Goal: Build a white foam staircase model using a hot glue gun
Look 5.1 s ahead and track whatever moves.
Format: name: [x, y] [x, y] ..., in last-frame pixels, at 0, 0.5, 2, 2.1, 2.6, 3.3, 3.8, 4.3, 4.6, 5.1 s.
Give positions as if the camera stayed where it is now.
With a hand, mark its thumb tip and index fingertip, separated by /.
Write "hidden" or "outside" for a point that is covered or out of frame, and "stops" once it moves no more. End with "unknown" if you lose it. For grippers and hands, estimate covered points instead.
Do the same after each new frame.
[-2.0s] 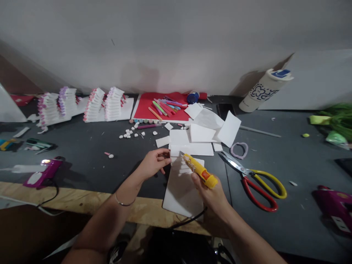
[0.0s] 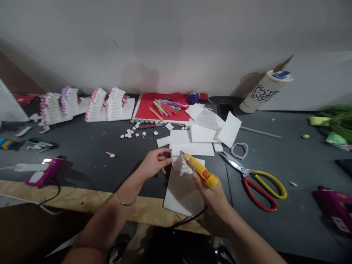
yellow hot glue gun: [201, 170] [213, 162] stops
white foam staircase: [181, 162] [184, 169] [184, 165] stops
small white foam rectangle: [163, 142] [163, 142] [178, 147] stops
left hand: [175, 161]/[173, 154] [177, 164]/[173, 159] [174, 153]/[176, 144] [173, 153]/[176, 144] [174, 153]/[176, 144] stops
right hand: [191, 175]/[197, 186] [207, 163]/[202, 170] [206, 159]/[201, 170] stops

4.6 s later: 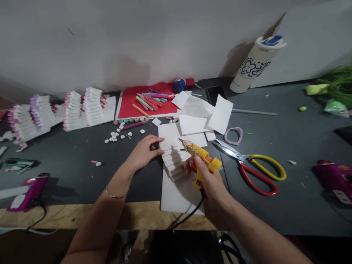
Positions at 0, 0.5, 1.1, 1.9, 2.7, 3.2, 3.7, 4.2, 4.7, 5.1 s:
yellow hot glue gun: [202, 155] [203, 156] [203, 156] [203, 157] [208, 154] [202, 157] [211, 155] [196, 154] [202, 150] [198, 148]
white foam staircase: [175, 164] [174, 163] [175, 163] [175, 163] [174, 164] [171, 166] [169, 168] stops
left hand: [163, 151]/[165, 141] [163, 149]/[165, 140] [163, 150]/[165, 141] [164, 149]/[166, 140] [157, 146]/[161, 144] [171, 183]/[173, 176] [166, 193]/[171, 183] stops
right hand: [195, 156]/[189, 168] [195, 156]/[189, 167] [194, 156]/[189, 167] [194, 157]/[189, 168] [201, 154]/[197, 166] [196, 157]/[195, 170] [206, 157]/[200, 165] [189, 157]/[185, 164] [196, 153]/[187, 159] [193, 149]/[185, 158]

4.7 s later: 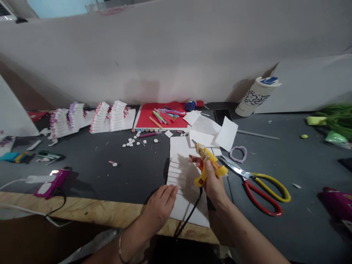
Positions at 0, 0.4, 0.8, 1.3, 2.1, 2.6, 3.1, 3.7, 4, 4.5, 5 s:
yellow hot glue gun: [211, 160] [206, 158] [203, 161] [207, 163] [212, 166] [216, 167] [228, 173] [215, 170] [202, 174] [204, 169] [207, 166]
white foam staircase: [177, 175] [176, 174] [176, 176] [176, 184] [176, 184] [176, 184] [176, 184] [176, 184] [176, 184] [176, 184] [177, 187]
small white foam rectangle: [178, 160] [177, 159] [177, 160] [177, 167] [177, 167] [177, 167] [177, 167] [177, 167] [177, 167] [177, 167] [179, 170]
small white foam rectangle: [217, 152] [217, 152] [217, 152] [217, 152] [217, 152] [217, 152] [216, 147] [162, 157] [165, 156] [156, 157] [157, 154]
thick white foam sheet: [201, 139] [201, 139] [201, 139] [201, 139] [204, 142] [201, 124] [201, 128] stops
left hand: [171, 198]/[177, 188] [172, 198]/[177, 188] [173, 199]/[177, 189] [168, 183]/[172, 179] [186, 136]/[189, 137] [194, 124]/[195, 121] [213, 149]/[213, 141] [163, 156]/[163, 155] [166, 159]/[163, 152] [155, 161]/[153, 159] [170, 168]/[171, 168]
right hand: [205, 161]/[196, 167] [202, 158]/[194, 166] [199, 163]/[192, 170] [205, 164]/[196, 170] [209, 170]/[199, 175] [215, 174]/[201, 177] [227, 181]/[209, 182] [213, 172]/[204, 178] [194, 177]/[191, 182] [198, 170]/[195, 176] [202, 166]/[198, 173]

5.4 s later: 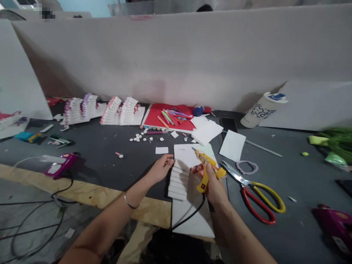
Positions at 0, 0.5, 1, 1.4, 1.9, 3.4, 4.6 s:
yellow hot glue gun: [209, 164] [211, 164] [203, 177] [197, 183] [197, 183] [198, 183] [203, 181]
right hand: [206, 162]/[200, 170] [211, 165]/[201, 172] [196, 182]/[195, 189] [191, 189]/[192, 195] [190, 189]/[193, 197] [190, 187]/[196, 197] [195, 184]/[200, 195]

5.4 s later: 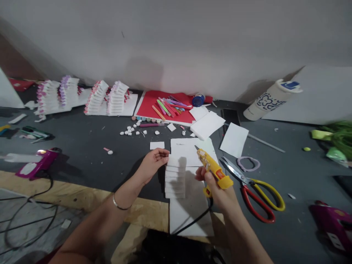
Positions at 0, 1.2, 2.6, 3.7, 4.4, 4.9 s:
yellow hot glue gun: [213, 168] [204, 161] stops
small white foam rectangle: [157, 145] [172, 153] [177, 156] stops
left hand: [169, 159]/[168, 154] [168, 157]/[170, 151] [170, 158]/[176, 156] stops
right hand: [203, 173]/[199, 174] [187, 169]/[191, 162] stops

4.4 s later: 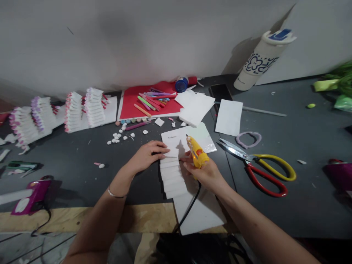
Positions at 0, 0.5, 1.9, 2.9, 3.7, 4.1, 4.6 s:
yellow hot glue gun: [198, 152] [197, 151] [197, 151] [188, 152] stops
white foam staircase: [173, 177] [172, 177] [172, 177] [168, 177] [166, 178] stops
right hand: [184, 164]/[185, 156] [183, 164]/[185, 156] [184, 163]/[185, 156] [179, 166]/[183, 159] [176, 168]/[179, 158] stops

